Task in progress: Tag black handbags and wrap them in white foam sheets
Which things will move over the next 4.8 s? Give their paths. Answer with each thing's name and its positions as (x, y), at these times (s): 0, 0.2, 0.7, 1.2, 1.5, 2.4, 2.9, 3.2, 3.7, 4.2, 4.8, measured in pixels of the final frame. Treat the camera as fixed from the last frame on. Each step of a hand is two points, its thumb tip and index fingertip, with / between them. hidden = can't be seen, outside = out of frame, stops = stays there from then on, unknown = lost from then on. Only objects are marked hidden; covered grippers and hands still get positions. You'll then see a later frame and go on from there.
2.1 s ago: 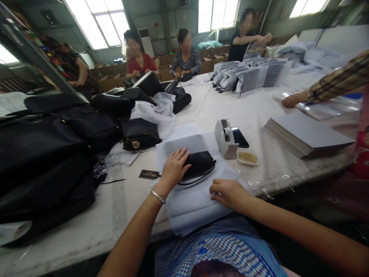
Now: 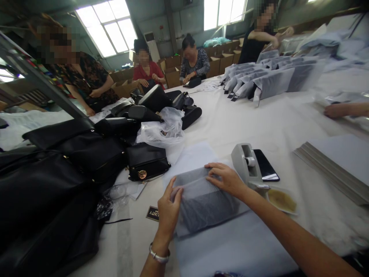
clear tape strip: hidden hidden hidden (263, 185) (274, 193) (218, 187) (208, 171) hidden hidden hidden (209, 177)
clear tape strip: hidden hidden hidden hidden hidden hidden hidden hidden (264, 188) (264, 201) (209, 197)
left hand: (180, 188)/(174, 177) (178, 189)/(172, 176) (213, 205)/(212, 188) (211, 205)/(212, 189) (209, 204)/(212, 190) (212, 205)/(212, 189) (211, 204)/(211, 188) (211, 205)/(211, 189) (211, 205)/(211, 190) (211, 205)/(211, 189) (182, 190)/(187, 174)
right hand: (209, 177)/(211, 178) (209, 177)/(211, 178) (229, 167)/(224, 161) (260, 179)/(258, 178) (275, 195)/(268, 190) (220, 187)/(222, 188) (211, 165)/(215, 159) (261, 172)/(260, 171) (270, 192)/(266, 187) (263, 198)/(261, 197) (215, 198)/(211, 199)

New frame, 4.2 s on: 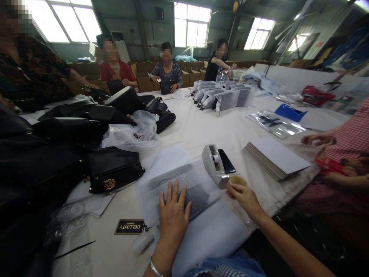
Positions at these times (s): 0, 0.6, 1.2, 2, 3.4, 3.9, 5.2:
black handbag: (182, 194) (180, 197) (177, 197) (177, 198) (182, 196) (180, 196) (176, 199)
clear tape strip: (227, 189) (186, 191) (157, 184) hidden (168, 179) stops
clear tape strip: hidden hidden hidden hidden (220, 171) (224, 175) (181, 199)
left hand: (187, 200)/(186, 186) (159, 192)/(164, 174) (156, 191)/(149, 172) (175, 195)/(168, 178) (169, 201)/(171, 187) (167, 202)/(170, 189) (163, 202)/(168, 192)
right hand: (226, 186)/(225, 186) (191, 191)/(187, 193) (164, 187)/(149, 172) (200, 206)/(180, 197) (221, 169)/(219, 170) (228, 177)/(226, 175) (183, 195)/(184, 199)

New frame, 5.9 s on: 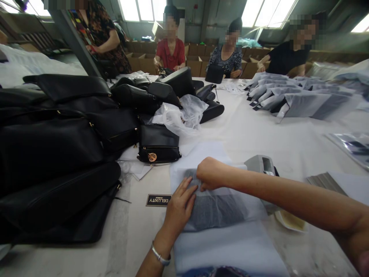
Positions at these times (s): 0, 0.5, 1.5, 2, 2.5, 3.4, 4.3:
black handbag: (213, 202) (215, 202) (217, 168) (258, 159) (311, 147) stops
white foam sheet: (214, 200) (217, 200) (219, 166) (258, 158) (318, 147) stops
black handbag: (159, 144) (159, 144) (159, 144) (162, 144) (163, 145) (187, 163) (197, 228)
left hand: (192, 195)/(198, 186) (194, 196)/(198, 184) (195, 175)/(194, 164) (152, 154)/(142, 147) (156, 151)/(151, 150) (174, 205)/(179, 201) (154, 221)/(156, 211)
right hand: (201, 190)/(204, 179) (221, 165)/(222, 166) (235, 172)/(225, 158) unknown

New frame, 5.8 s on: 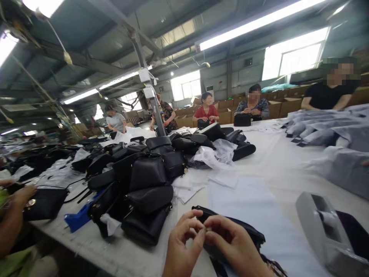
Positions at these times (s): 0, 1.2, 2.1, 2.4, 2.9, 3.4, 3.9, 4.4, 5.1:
black handbag: (231, 235) (234, 243) (226, 246) (223, 249) (221, 247) (219, 254) (219, 259) stops
black hang tag with string: (205, 229) (224, 254) (209, 249) (207, 251) (213, 256) outside (203, 272) (208, 276) outside
left hand: (204, 232)/(205, 234) (209, 240)/(204, 232) (208, 247)/(207, 240) (204, 245)/(207, 241) (199, 243)/(202, 241) (183, 238)/(187, 239) (186, 243)/(191, 243) (198, 249)/(200, 245) (198, 250)/(200, 244)
right hand: (205, 233)/(204, 230) (229, 253)/(225, 253) (209, 248)/(206, 245) (209, 248)/(205, 242) (217, 254)/(216, 252) (220, 264)/(212, 256) (203, 253)/(198, 254) (206, 254)/(201, 253) (205, 252)/(200, 251)

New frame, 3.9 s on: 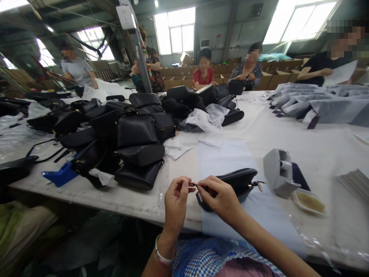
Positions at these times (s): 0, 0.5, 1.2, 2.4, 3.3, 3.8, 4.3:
black hang tag with string: (200, 199) (203, 201) (204, 201) (199, 192) (194, 182) (199, 185) (196, 176)
left hand: (186, 182)/(190, 182) (196, 185)/(196, 183) (196, 186)/(197, 183) (192, 187)/(187, 172) (192, 174)/(192, 166) (183, 168)/(184, 164) (184, 171)/(182, 165)
right hand: (200, 187)/(196, 188) (202, 188)/(198, 188) (202, 187)/(197, 186) (206, 205)/(198, 199) (202, 188)/(191, 182) (203, 183)/(195, 181) (203, 181)/(196, 178)

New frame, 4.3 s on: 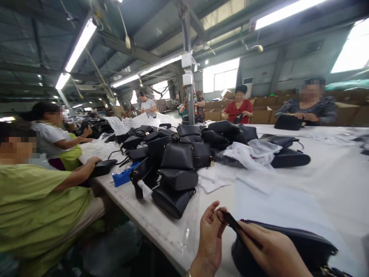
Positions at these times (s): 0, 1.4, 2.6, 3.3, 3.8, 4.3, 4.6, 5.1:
black handbag: (285, 250) (316, 258) (323, 269) outside (322, 272) (306, 246) (310, 263) (319, 276)
black hang tag with string: (234, 223) (221, 235) (225, 227) stops
left hand: (219, 210)/(216, 203) (221, 217)/(219, 202) (250, 229)/(242, 213) (290, 267)/(294, 248) (279, 250)/(288, 242) (285, 249)/(283, 242) outside outside
right hand: (242, 233)/(233, 225) (253, 236)/(244, 219) (359, 265)/(338, 246) outside outside outside outside/(326, 271) outside/(315, 264)

